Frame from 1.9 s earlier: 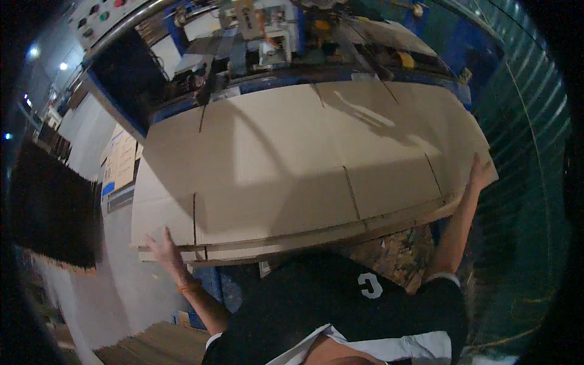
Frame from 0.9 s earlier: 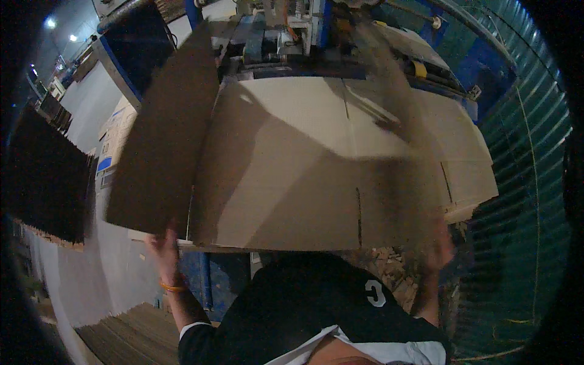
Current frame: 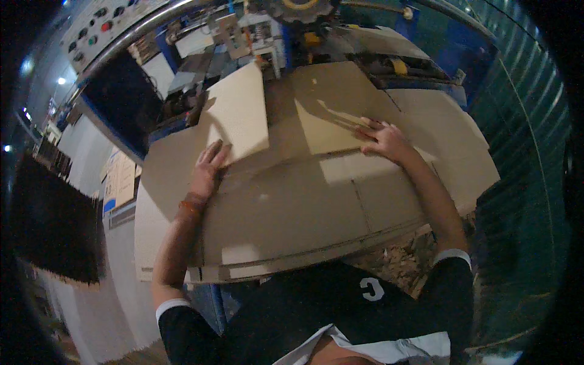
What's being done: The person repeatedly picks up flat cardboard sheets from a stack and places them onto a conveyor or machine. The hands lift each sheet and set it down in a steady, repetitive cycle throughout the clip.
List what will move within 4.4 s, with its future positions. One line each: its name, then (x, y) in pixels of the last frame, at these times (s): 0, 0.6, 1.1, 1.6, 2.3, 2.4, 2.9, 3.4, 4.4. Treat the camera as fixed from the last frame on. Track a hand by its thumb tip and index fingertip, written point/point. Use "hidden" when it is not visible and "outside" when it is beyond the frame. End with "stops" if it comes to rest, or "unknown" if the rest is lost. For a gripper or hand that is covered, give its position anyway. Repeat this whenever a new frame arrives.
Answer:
flat brown cardboard sheet: (292, 117) (288, 65) hidden hidden hidden hidden hidden hidden hidden
flat brown cardboard sheet: (306, 201) (306, 201) (315, 169) (299, 190) (300, 145) (293, 134) (292, 88) hidden hidden
flat brown cardboard sheet: hidden hidden hidden (305, 229) (305, 229) (305, 229) (305, 229) (338, 172) (304, 191)
left hand: (221, 167)/(228, 143) (148, 222)/(128, 221) (119, 255)/(116, 247) (182, 260)/(176, 247) (227, 211)/(237, 187) (225, 192)/(234, 169) (206, 167)/(193, 144) (136, 256)/(129, 256) (241, 262)/(252, 240)
right hand: (364, 152)/(360, 128) (454, 171)/(468, 165) (492, 160)/(489, 159) (420, 244)/(416, 237) (376, 194)/(368, 178) (370, 179)/(363, 162) (370, 136)/(370, 117) (472, 175)/(482, 175) (402, 241)/(396, 234)

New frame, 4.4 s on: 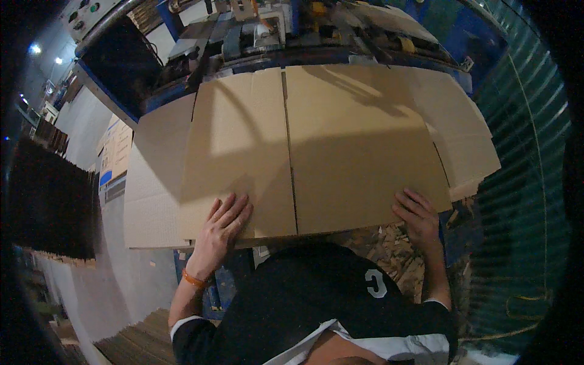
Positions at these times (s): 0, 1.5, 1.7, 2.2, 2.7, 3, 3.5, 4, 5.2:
flat brown cardboard sheet: (308, 151) (295, 47) (295, 47) hidden hidden hidden hidden hidden hidden
flat brown cardboard sheet: (456, 137) (456, 137) (338, 120) (301, 130) (361, 123) (375, 116) (316, 129) (300, 144) (294, 43)
left hand: (239, 228)/(251, 204) (144, 199)/(131, 192) (142, 230)/(132, 228) (129, 226)/(124, 223) (120, 222)/(115, 217) (101, 218)/(96, 208) (88, 185)/(71, 181) (207, 222)/(211, 202) (156, 180)/(142, 173)
right hand: (403, 215)/(397, 207) (472, 143)/(480, 146) (479, 162)/(480, 167) (471, 207)/(471, 201) (448, 195)/(455, 187) (458, 172)/(465, 169) (485, 153)/(492, 149) (380, 218)/(371, 209) (436, 140)/(455, 133)

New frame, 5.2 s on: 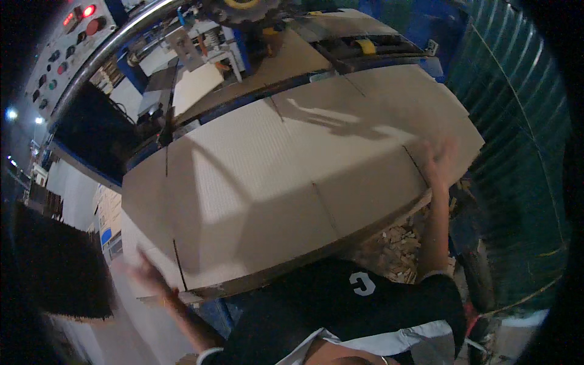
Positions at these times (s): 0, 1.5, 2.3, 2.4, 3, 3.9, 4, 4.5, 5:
flat brown cardboard sheet: (283, 178) (272, 175) (254, 112) (250, 100) (179, 79) hidden hidden hidden hidden
flat brown cardboard sheet: hidden (276, 203) (276, 203) (276, 203) (253, 194) (248, 213) (252, 212) (276, 191) (262, 132)
left hand: (151, 244)/(136, 239) (214, 255)/(217, 232) (199, 165)/(180, 148) (200, 167)/(178, 150) (163, 265)/(145, 278) (128, 283)/(120, 268) (125, 278)/(123, 267) (225, 272)/(229, 253) (203, 204)/(196, 182)
right hand: (416, 142)/(434, 128) (386, 203)/(373, 194) (337, 126)/(338, 112) (337, 117)/(343, 101) (444, 154)/(452, 147) (467, 162)/(477, 142) (444, 198)/(451, 181) (412, 218)/(397, 209) (374, 151)/(371, 140)

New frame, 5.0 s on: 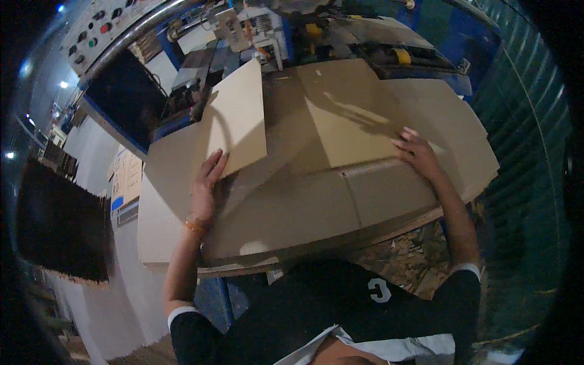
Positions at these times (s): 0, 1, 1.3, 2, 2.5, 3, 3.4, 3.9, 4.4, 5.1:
flat brown cardboard sheet: (297, 119) (298, 58) hidden hidden hidden hidden hidden hidden hidden hidden
flat brown cardboard sheet: (306, 205) (306, 205) (309, 169) (295, 184) (299, 166) (308, 164) (304, 162) (301, 156) (290, 112) (284, 50)
left hand: (228, 179)/(226, 155) (157, 233)/(145, 228) (153, 233)/(136, 247) (187, 252)/(182, 237) (229, 242)/(241, 218) (199, 181)/(187, 165) (199, 177)/(187, 164) (246, 239)/(225, 196) (240, 166)/(227, 136) (157, 243)/(145, 250)
right hand: (398, 155)/(397, 143) (448, 150)/(464, 151) (458, 164)/(474, 162) (425, 223)/(424, 211) (383, 222)/(374, 209) (419, 122)/(415, 126) (405, 122)/(411, 120) (399, 222)/(395, 178) (380, 153)/(374, 126) (460, 169)/(474, 166)

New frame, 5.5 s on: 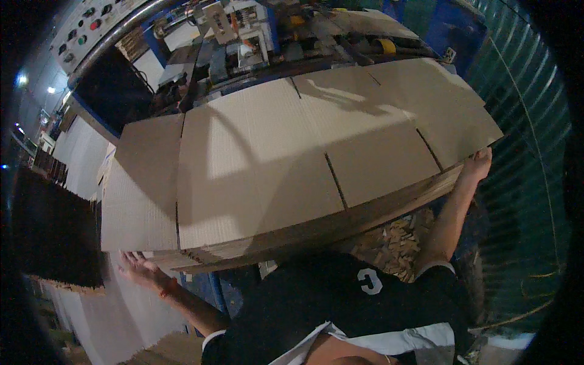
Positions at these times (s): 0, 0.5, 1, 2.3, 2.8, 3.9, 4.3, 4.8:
flat brown cardboard sheet: (292, 151) (280, 164) (286, 140) (224, 46) hidden hidden hidden hidden
flat brown cardboard sheet: hidden (441, 127) (441, 127) (441, 127) (286, 155) (276, 101) (276, 60) hidden
flat brown cardboard sheet: hidden hidden hidden hidden hidden (293, 185) (293, 185) (298, 161)
left hand: (126, 255)/(121, 250) (179, 243)/(173, 228) (222, 219)/(232, 195) (150, 232)/(135, 239) (129, 232)/(129, 227) (222, 158)/(218, 129) (208, 140)/(200, 113) (145, 241)/(132, 253)
right hand: (484, 147)/(486, 142) (407, 211)/(402, 204) (379, 190)/(368, 173) (457, 148)/(464, 143) (483, 137)/(485, 128) (361, 135)/(354, 116) (358, 117)/(357, 96) (443, 159)/(459, 159)

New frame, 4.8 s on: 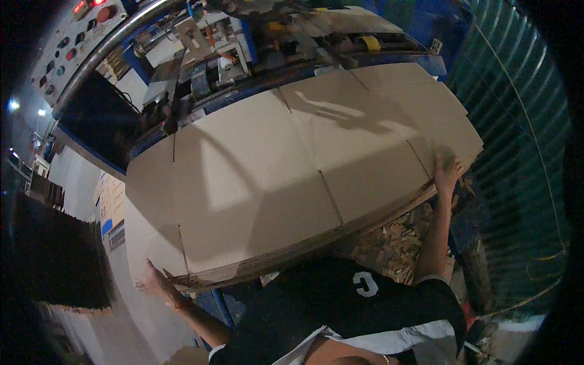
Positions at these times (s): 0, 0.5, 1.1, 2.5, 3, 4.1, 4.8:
flat brown cardboard sheet: (287, 173) (270, 161) (280, 175) (276, 162) (264, 122) hidden hidden
flat brown cardboard sheet: hidden hidden (431, 118) (431, 118) (431, 118) (279, 167) (284, 176)
left hand: (145, 263)/(134, 275) (108, 248)/(108, 243) (219, 260)/(224, 238) (218, 226)/(189, 191) (219, 186)/(197, 152) (126, 276)/(121, 276) (211, 262)/(213, 242)
right hand: (436, 156)/(454, 154) (470, 132)/(476, 123) (390, 220)/(378, 213) (379, 156)/(377, 129) (360, 153)/(352, 122) (470, 153)/(476, 147) (383, 228)/(374, 222)

